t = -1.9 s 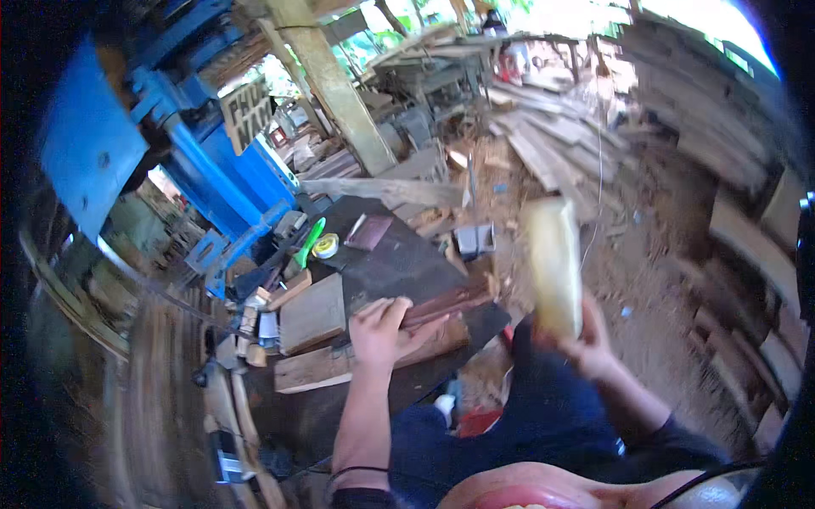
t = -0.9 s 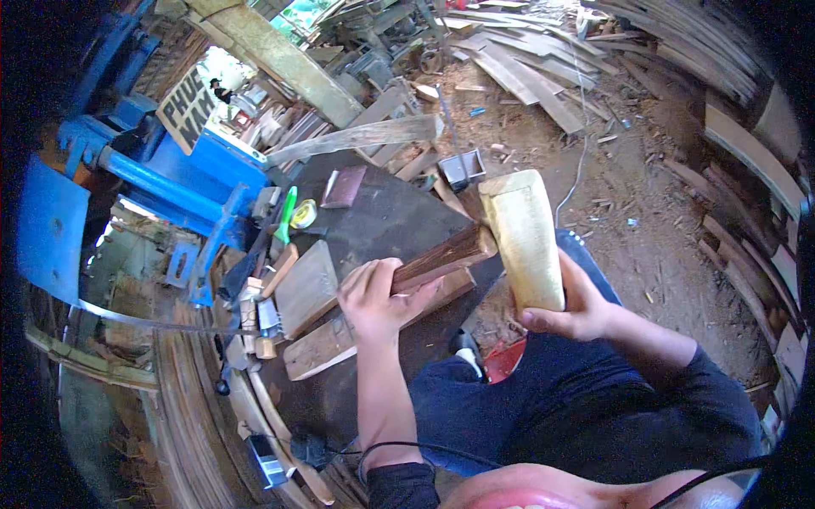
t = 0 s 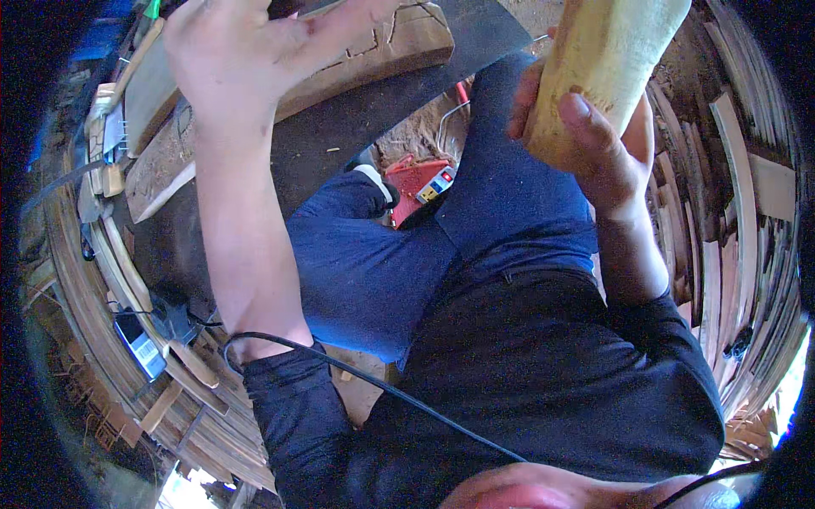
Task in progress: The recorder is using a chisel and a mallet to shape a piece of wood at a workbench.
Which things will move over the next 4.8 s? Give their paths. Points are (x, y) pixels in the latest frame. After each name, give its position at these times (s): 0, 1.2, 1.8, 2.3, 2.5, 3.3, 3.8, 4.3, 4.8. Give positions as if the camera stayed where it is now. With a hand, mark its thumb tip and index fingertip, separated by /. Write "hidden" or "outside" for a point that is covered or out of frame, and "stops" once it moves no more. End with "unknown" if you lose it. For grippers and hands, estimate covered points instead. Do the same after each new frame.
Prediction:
chisel with dark wooden handle: (290, 6) (270, 20) (326, 19) outside outside outside outside outside outside
yellowish wooden mallet block: (609, 57) outside outside outside outside outside (704, 3) hidden (693, 3)
left hand: outside (348, 16)/(262, 9) (384, 23)/(282, 2) outside outside outside outside outside outside
right hand: (574, 91)/(539, 32) outside outside outside outside outside unknown

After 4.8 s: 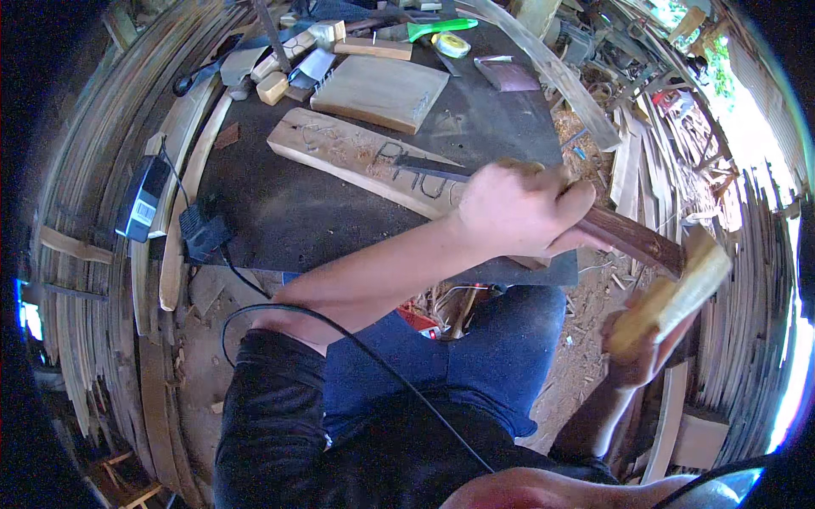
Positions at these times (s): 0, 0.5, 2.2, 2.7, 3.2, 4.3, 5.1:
chisel with dark wooden handle: (554, 207) (550, 206) (535, 174) (528, 170) (529, 163) (509, 136) (492, 116)
yellowish wooden mallet block: (671, 295) (724, 329) (651, 262) (647, 249) (690, 255) (578, 182) (526, 146)
lettered wooden plank: (413, 176) (413, 176) (400, 172) (399, 170) (395, 164) (388, 177) (388, 177)
left hand: (594, 244)/(566, 198) (595, 247)/(564, 200) (578, 206)/(548, 169) (576, 197)/(544, 162) (567, 191)/(536, 151) (553, 161)/(510, 132) (522, 135)/(477, 111)
right hand: (671, 334)/(675, 303) (696, 353)/(718, 316) (662, 292)/(678, 255) (655, 289)/(682, 261) (691, 271)/(693, 245) (602, 199)/(592, 170) (520, 152)/(530, 142)

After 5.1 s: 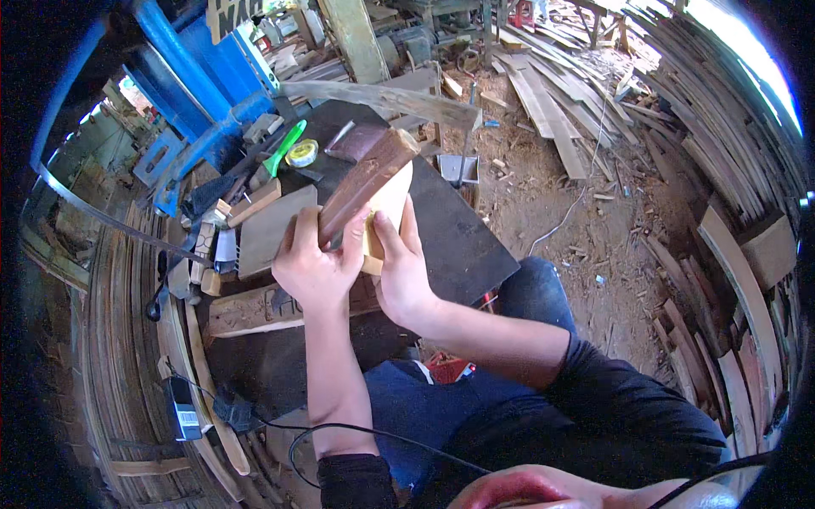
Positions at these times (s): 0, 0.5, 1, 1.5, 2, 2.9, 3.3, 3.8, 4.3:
chisel with dark wooden handle: (334, 219) (392, 223) (393, 226) (386, 231) (415, 243) (413, 246) (404, 252) (393, 244) (382, 238)
yellowish wooden mallet block: (388, 204) (468, 190) (623, 140) (587, 151) (600, 156) (558, 212) (578, 208) (642, 155) (588, 166)
left hand: (362, 212)/(324, 222) (441, 214)/(393, 214) (448, 213)/(399, 215) (440, 214)/(391, 216) (471, 235)/(423, 222) (472, 252)/(411, 235) (466, 252)/(405, 238) (453, 242)/(389, 231) (442, 229)/(382, 225)
right hand: (381, 218)/(395, 193) (471, 225)/(473, 188) (626, 178)/(608, 152) (612, 184)/(596, 157) (631, 183)/(608, 163) (580, 247)/(565, 188) (599, 248)/(586, 186) (674, 217)/(685, 148) (663, 188)/(666, 137)

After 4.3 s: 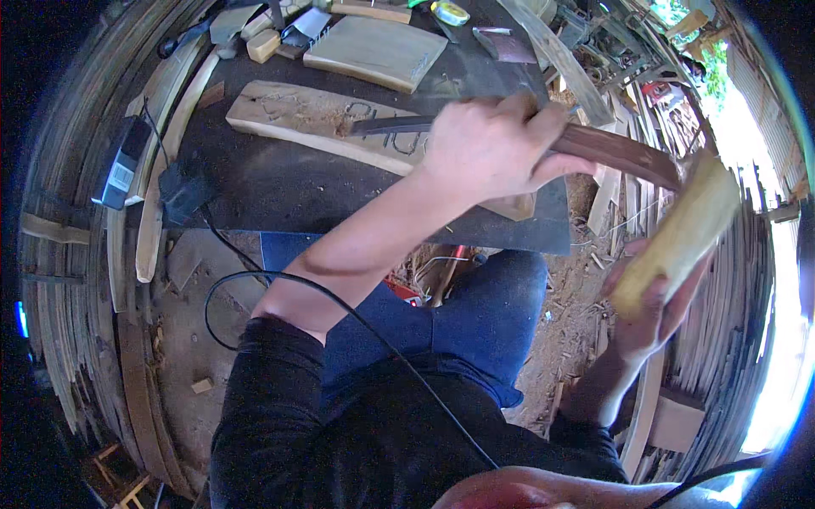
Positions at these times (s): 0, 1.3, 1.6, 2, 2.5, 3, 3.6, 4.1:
chisel with dark wooden handle: (528, 134) (532, 129) (526, 131) (530, 139) (531, 148) (509, 176) (481, 169) (485, 173)
yellowish wooden mallet block: (678, 238) (694, 239) (713, 252) (725, 303) (713, 302) (629, 237) (569, 163) (567, 168)
left hand: (581, 176)/(545, 126) (590, 182)/(540, 133) (584, 176)/(530, 133) (582, 181)/(527, 133) (574, 187)/(525, 143) (539, 209)/(514, 168) (508, 195)/(479, 156) (510, 202)/(480, 165)
right hand: (714, 298)/(729, 275) (723, 334)/(741, 299) (719, 308)/(720, 255) (729, 329)/(735, 282) (710, 326)/(705, 286) (629, 264)/(643, 231) (556, 181)/(587, 161) (558, 186)/(584, 164)

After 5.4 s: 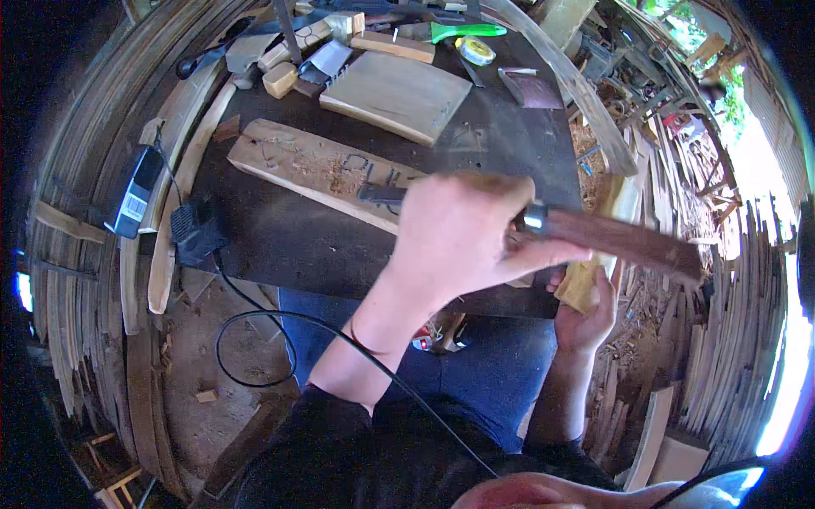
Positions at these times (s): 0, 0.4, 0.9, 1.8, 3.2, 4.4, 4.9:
chisel with dark wooden handle: (516, 216) (520, 207) (522, 227) (513, 216) (461, 221) (468, 206) (481, 219)
yellowish wooden mallet block: (605, 255) (590, 277) (694, 304) (745, 342) (599, 295) (715, 376) (668, 362)
left hand: (561, 261)/(497, 226) (566, 270)/(500, 202) (563, 288)/(501, 217) (570, 267)/(494, 209) (500, 260)/(444, 202) (531, 271)/(446, 209) (537, 282)/(455, 221)
right hand: (606, 273)/(595, 245) (613, 270)/(594, 250) (660, 335)/(653, 289) (721, 365)/(730, 324) (572, 364)/(617, 306) (687, 406)/(686, 348) (708, 413)/(695, 392)

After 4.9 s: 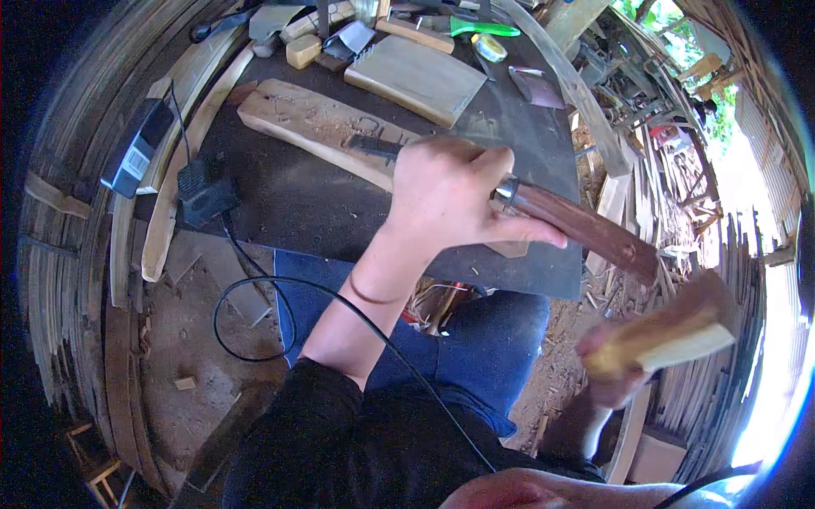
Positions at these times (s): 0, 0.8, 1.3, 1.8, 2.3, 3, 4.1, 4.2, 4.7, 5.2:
chisel with dark wooden handle: (503, 191) (464, 198) (454, 173) (468, 196) (475, 206) (467, 210) (490, 218) (489, 206) (495, 225) (494, 220)
yellowish wooden mallet block: (662, 337) (636, 372) (601, 305) (662, 380) (643, 378) (625, 382) (607, 345) (608, 336) (671, 372) (621, 330)
left hand: (550, 253)/(479, 191) (457, 191)/(434, 176) (442, 144)/(430, 154) (465, 170)/(444, 169) (477, 167)/(447, 177) (468, 169)/(450, 183) (509, 181)/(482, 187) (508, 176)/(475, 185) (521, 191)/(481, 200) (518, 184)/(478, 195)
right hand: (701, 385)/(689, 364) (592, 394)/(593, 327) (579, 363)/(589, 321) (603, 392)/(615, 349) (587, 394)/(606, 355) (568, 379)/(594, 350) (517, 372)/(512, 363) (559, 375)/(558, 347) (623, 389)/(630, 329) (580, 382)/(604, 333)

